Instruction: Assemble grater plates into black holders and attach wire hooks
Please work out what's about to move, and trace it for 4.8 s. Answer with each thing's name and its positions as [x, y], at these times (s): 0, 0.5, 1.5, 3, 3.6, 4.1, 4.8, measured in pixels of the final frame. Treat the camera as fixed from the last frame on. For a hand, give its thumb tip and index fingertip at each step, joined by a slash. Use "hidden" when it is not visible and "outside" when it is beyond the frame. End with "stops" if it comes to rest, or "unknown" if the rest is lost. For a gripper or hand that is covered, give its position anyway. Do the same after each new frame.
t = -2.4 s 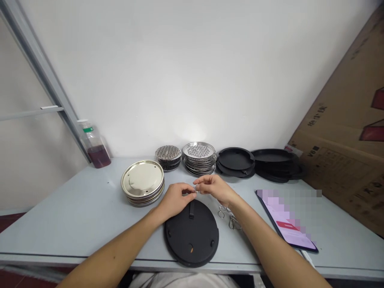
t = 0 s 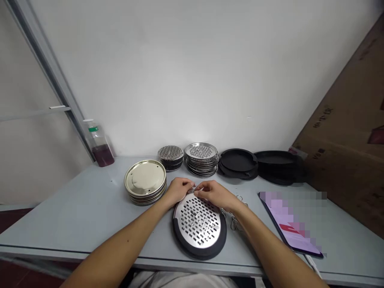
black holder with perforated metal cover: [199, 226] [194, 221] [198, 221] [194, 222] [180, 206] [112, 161] [130, 163]
left hand: [196, 183]/[196, 190] [192, 184]/[192, 190] [194, 258]/[193, 204] [191, 267]/[194, 208] [168, 194]/[164, 178] [102, 155]/[100, 153] [124, 159]/[122, 161]
right hand: [194, 192]/[195, 196] [191, 195]/[192, 191] [201, 261]/[198, 201] [201, 260]/[198, 206] [200, 253]/[205, 198] [198, 250]/[195, 214] [198, 249]/[195, 216]

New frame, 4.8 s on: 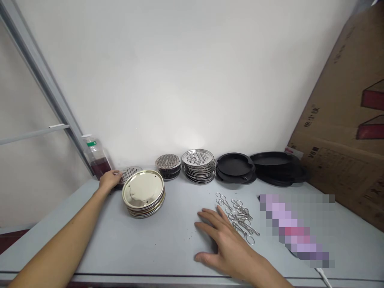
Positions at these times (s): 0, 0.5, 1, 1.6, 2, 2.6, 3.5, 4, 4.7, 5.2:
shiny gold metal plate: [143, 188] [143, 189] [165, 199] [193, 229] [193, 230] [192, 241] stops
left hand: [122, 171]/[120, 173] [134, 175]/[134, 178] [150, 180]/[152, 183] [175, 208]/[179, 209] [176, 210]/[181, 209] [176, 222]/[180, 209] [176, 223]/[183, 214] stops
right hand: [199, 263]/[194, 226] [199, 263]/[195, 226] [202, 253]/[205, 202] [204, 272]/[201, 207] [204, 272]/[199, 214] [199, 257]/[199, 217] [204, 224]/[201, 212] [205, 211]/[201, 215] [205, 214]/[201, 212] [211, 220]/[203, 221]

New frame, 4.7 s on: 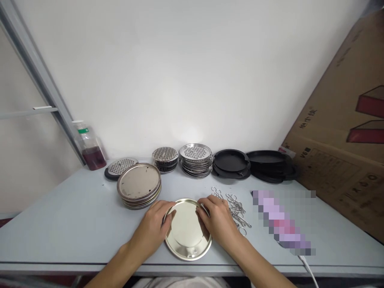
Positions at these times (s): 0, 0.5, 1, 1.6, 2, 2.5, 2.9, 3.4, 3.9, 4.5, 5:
left hand: [171, 213]/[178, 205] [172, 213]/[178, 206] [172, 213]/[178, 205] [172, 213]/[179, 206] [173, 212]/[179, 206] [172, 213]/[178, 207] [172, 213]/[179, 207] [173, 213]/[179, 207] [172, 212]/[180, 207] [172, 212]/[180, 209] [173, 178]/[175, 171]
right hand: [201, 206]/[197, 205] [207, 212]/[199, 213] [207, 213]/[198, 213] [206, 213]/[196, 212] [207, 213]/[198, 212] [207, 213]/[197, 213] [206, 212]/[196, 215] [206, 213]/[197, 218] [207, 212]/[197, 212] [206, 212]/[196, 211] [199, 214]/[196, 211]

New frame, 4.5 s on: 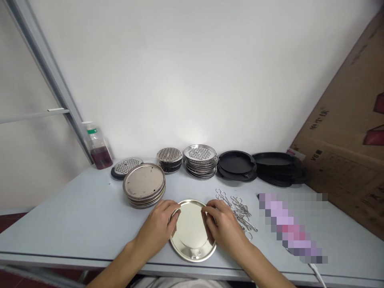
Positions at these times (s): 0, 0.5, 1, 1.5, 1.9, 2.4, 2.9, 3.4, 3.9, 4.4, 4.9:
small spiked metal grater disc: [170, 154] [170, 154] [172, 154] [174, 153] [198, 207] [199, 224] [193, 229] stops
left hand: [177, 213]/[185, 210] [177, 178]/[180, 171] [173, 161]/[173, 156] [174, 165]/[174, 161] [192, 231]/[197, 223] [192, 254]/[201, 241] [187, 246]/[193, 220] [180, 259]/[184, 202] [179, 261]/[178, 215] [181, 259]/[178, 218] [180, 260]/[179, 220]
right hand: [211, 214]/[201, 213] [203, 215]/[200, 212] [197, 244]/[195, 208] [200, 249]/[200, 199] [203, 243]/[212, 190] [204, 234]/[207, 193] [205, 241]/[196, 203] [203, 244]/[196, 204] stops

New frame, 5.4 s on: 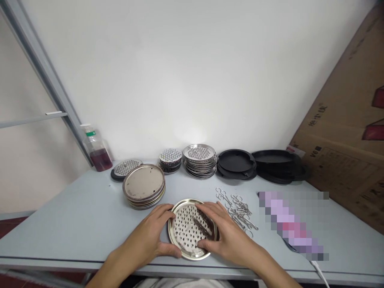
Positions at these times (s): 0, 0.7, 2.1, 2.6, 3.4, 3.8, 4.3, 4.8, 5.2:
shiny gold metal plate: [193, 230] [193, 229] [193, 230] [192, 237] [192, 237] [192, 239] [189, 234] [191, 229] hidden
perforated silver metal lid: [199, 153] [199, 153] [202, 152] [197, 193] [193, 221] [192, 226] [189, 227] [192, 223] [193, 222]
left hand: [182, 258]/[178, 219] [181, 259]/[179, 217] [194, 160]/[198, 161] [171, 189]/[173, 189] [172, 220]/[172, 203] [177, 246]/[174, 209] [170, 255]/[172, 210] [174, 245]/[175, 208] [173, 246]/[177, 208]
right hand: [202, 246]/[195, 205] [203, 246]/[196, 206] [200, 254]/[202, 197] [206, 222]/[224, 185] [211, 253]/[205, 201] [209, 263]/[203, 204] [208, 264]/[199, 207] [209, 259]/[201, 207] [208, 257]/[203, 206]

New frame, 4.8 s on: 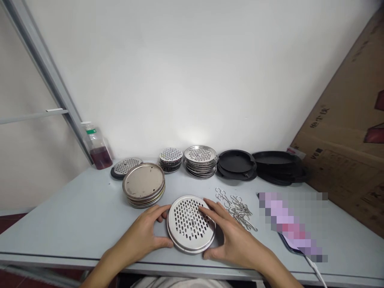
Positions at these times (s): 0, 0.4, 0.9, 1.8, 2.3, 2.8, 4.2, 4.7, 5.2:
black round plastic holder: [236, 162] [236, 162] [236, 162] [236, 162] [236, 162] [236, 162] [235, 160] [254, 162] [191, 221]
left hand: [173, 245]/[175, 207] [173, 245]/[177, 208] [176, 236]/[179, 211] [195, 259]/[193, 208] [195, 260]/[195, 216] [194, 256]/[195, 213] [194, 258]/[195, 216] [191, 250]/[184, 198] [190, 257]/[183, 197]
right hand: [209, 259]/[201, 206] [208, 257]/[203, 205] [207, 255]/[202, 206] [204, 254]/[199, 208] [205, 253]/[199, 208] [204, 254]/[199, 207] [232, 163]/[237, 164] [257, 187]/[256, 184] [213, 215]/[212, 211]

